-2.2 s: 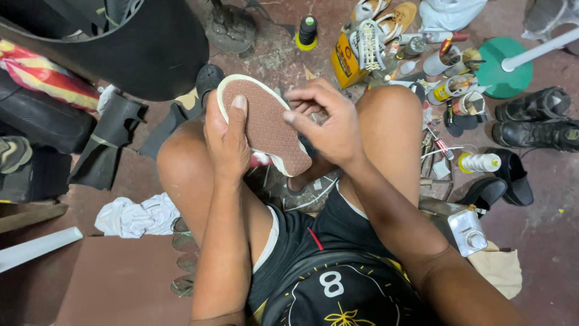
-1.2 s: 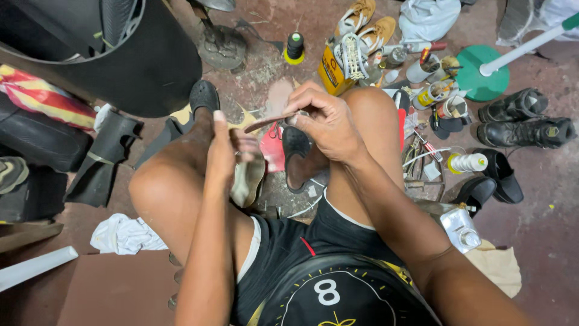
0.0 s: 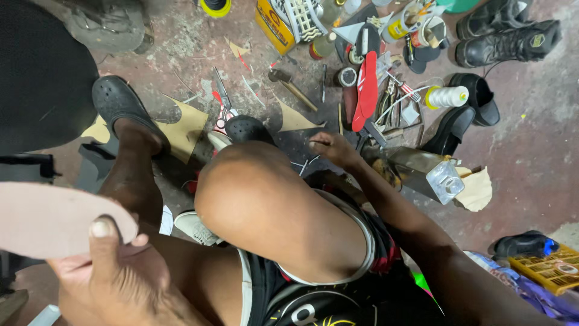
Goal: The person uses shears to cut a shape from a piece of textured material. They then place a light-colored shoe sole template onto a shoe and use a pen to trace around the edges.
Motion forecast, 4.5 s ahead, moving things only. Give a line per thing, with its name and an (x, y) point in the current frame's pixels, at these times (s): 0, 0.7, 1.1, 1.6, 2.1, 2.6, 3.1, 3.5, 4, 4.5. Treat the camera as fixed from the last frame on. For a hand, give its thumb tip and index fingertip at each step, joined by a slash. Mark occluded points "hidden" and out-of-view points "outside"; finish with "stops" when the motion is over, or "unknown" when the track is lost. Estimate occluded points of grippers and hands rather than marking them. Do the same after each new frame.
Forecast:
brown textured sole cutout with pale pink back: (41, 220) (21, 163) (23, 164) (1, 198) outside (7, 188) (21, 181) (126, 162) (138, 165) (137, 168)
black and clear pen: (324, 84) (326, 84) (327, 84) (228, 151) (143, 270) (155, 261) (279, 225) (326, 161) (318, 176) (306, 158)
left hand: (102, 221)/(90, 216) (142, 170)/(115, 171) (158, 170)/(121, 167) (104, 185)/(91, 164) (75, 196)/(83, 165) (71, 198)/(71, 164) (128, 190)/(127, 169) (225, 181)/(208, 171) (235, 188)/(217, 176) (238, 190)/(217, 177)
right hand: (312, 146)/(310, 144) (320, 95)/(332, 92) (322, 87)/(325, 85) (241, 145)/(234, 139) (191, 234)/(207, 237) (207, 231)/(206, 226) (300, 203)/(290, 182) (332, 150)/(326, 134) (289, 172)/(280, 158) (277, 166)/(273, 158)

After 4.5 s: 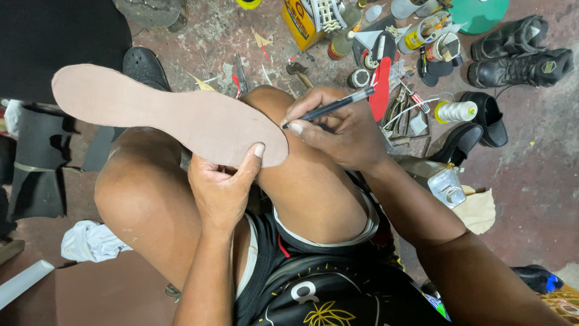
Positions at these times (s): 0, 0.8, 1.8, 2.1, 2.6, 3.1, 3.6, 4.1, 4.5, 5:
black and clear pen: (330, 107) (328, 104) (329, 109) (336, 124) (339, 125) (331, 113) (337, 131) (341, 131) (336, 124) (332, 118)
right hand: (298, 128)/(295, 120) (292, 123)/(292, 118) (294, 123)/(295, 118) (299, 137)/(302, 130) (303, 137)/(304, 130) (294, 125)/(296, 120) (303, 142)/(305, 136) (307, 141)/(307, 135) (300, 134)/(302, 128) (296, 128)/(298, 121)

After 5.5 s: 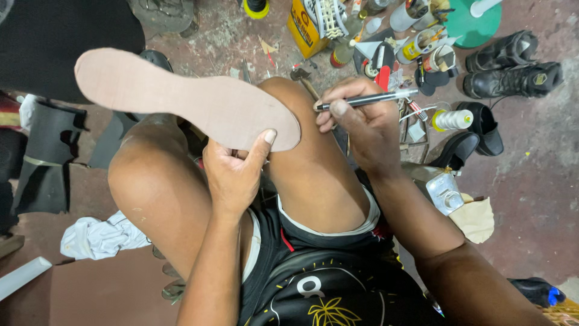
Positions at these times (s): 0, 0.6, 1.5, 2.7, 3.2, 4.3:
brown textured sole cutout with pale pink back: (190, 98) (165, 91) (104, 166) (82, 167) (86, 170) (19, 146)
black and clear pen: (364, 100) (356, 73) (187, 208) hidden (190, 185) hidden
large metal shears: (246, 72) (246, 72) (246, 72) (219, 55) (218, 52) (28, 68)
left hand: (269, 133)/(255, 124) (249, 130)/(241, 121) (161, 169)/(158, 167) (159, 143)/(153, 142) (156, 150)/(162, 152) (168, 116)/(171, 104)
right hand: (336, 104)/(333, 100) (319, 90)/(301, 95) (323, 133)/(333, 132) (248, 116)/(254, 114) (258, 95)/(255, 102) (184, 110)/(199, 99)

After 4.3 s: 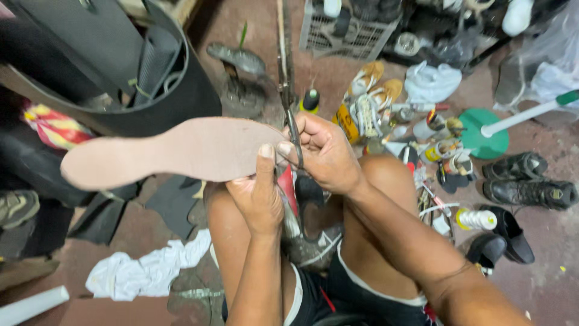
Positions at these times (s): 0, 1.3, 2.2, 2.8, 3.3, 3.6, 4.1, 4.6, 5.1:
brown textured sole cutout with pale pink back: (176, 152) (153, 151) (148, 151) (145, 148) (144, 147) (149, 152) (148, 152) (153, 142) (163, 137)
large metal shears: (287, 100) (157, 90) (170, 133) (178, 137) (181, 136) (178, 142) (180, 144) (191, 141) (199, 138)
left hand: (270, 151)/(271, 144) (233, 147)/(233, 145) (232, 147)/(234, 147) (237, 148)/(231, 143) (239, 150)/(234, 145) (235, 150)/(235, 148) (235, 148)/(237, 147) (240, 151)/(234, 145) (245, 151)/(245, 151)
right hand: (284, 148)/(291, 144) (281, 207)/(292, 193) (279, 205)/(302, 187) (284, 204)/(297, 190) (284, 209)/(302, 190) (284, 207)/(301, 191) (284, 204)/(300, 189) (286, 203)/(303, 190) (285, 199)/(302, 189)

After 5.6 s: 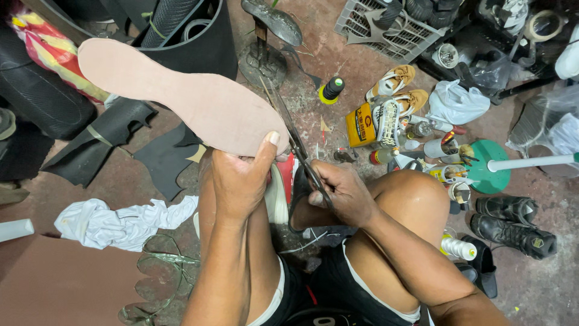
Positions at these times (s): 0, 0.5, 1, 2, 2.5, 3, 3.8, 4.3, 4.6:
brown textured sole cutout with pale pink back: (185, 95) (195, 91) (196, 90) (202, 86) (241, 88) (196, 122) (222, 104) (277, 129) (311, 128)
black and clear pen: hidden hidden hidden hidden hidden (235, 197) hidden hidden (269, 170)
large metal shears: (297, 147) (301, 148) (299, 149) (304, 147) (322, 119) (392, 123) (296, 141) (307, 149) (326, 164)
left hand: (274, 137)/(275, 137) (279, 142)/(277, 139) (276, 141)/(274, 139) (281, 143)/(277, 138) (300, 152)/(300, 150) (220, 139)/(220, 129) (242, 128)/(204, 100) (274, 152)/(269, 115) (253, 114)/(284, 114)
right hand: (306, 200)/(325, 190) (309, 201)/(327, 189) (307, 198)/(326, 190) (308, 188)/(326, 184) (311, 161)/(316, 159) (386, 135)/(396, 138) (300, 155)/(301, 148) (312, 161)/(303, 127) (352, 132)/(345, 122)

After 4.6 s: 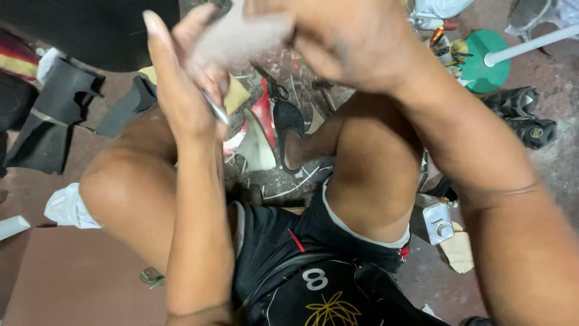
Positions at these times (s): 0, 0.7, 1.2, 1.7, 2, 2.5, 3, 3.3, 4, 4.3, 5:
brown textured sole cutout with pale pink back: (240, 36) (267, 30) (260, 29) (232, 60) (242, 61) (247, 61) (216, 56) (197, 33) (178, 34) (173, 38) (176, 43)
white sneaker with cream sole: (256, 145) (264, 130) (229, 31) (172, 68) (192, 42) (217, 39) (184, 37) (159, 21) (148, 33) (148, 35) (141, 50)
black and clear pen: (214, 107) hidden hidden hidden hidden hidden hidden hidden (172, 97) (158, 94) hidden
left hand: (167, 36)/(213, 28) (257, 108)/(249, 114) outside (127, 14)/(189, 3) (175, 25)/(206, 5) (214, 22)/(219, 16) (155, 10)/outside outside outside outside outside
right hand: (295, 30)/(283, 18) (293, 18)/(295, 34) (282, 24)/(285, 16) (268, 62)/(287, 38) (279, 68)/(299, 46) (286, 68)/(302, 53) (270, 83)/(280, 59) (265, 87)/(269, 70) (256, 99)/(260, 74) (252, 116)/(251, 58) (252, 104)/(244, 58)

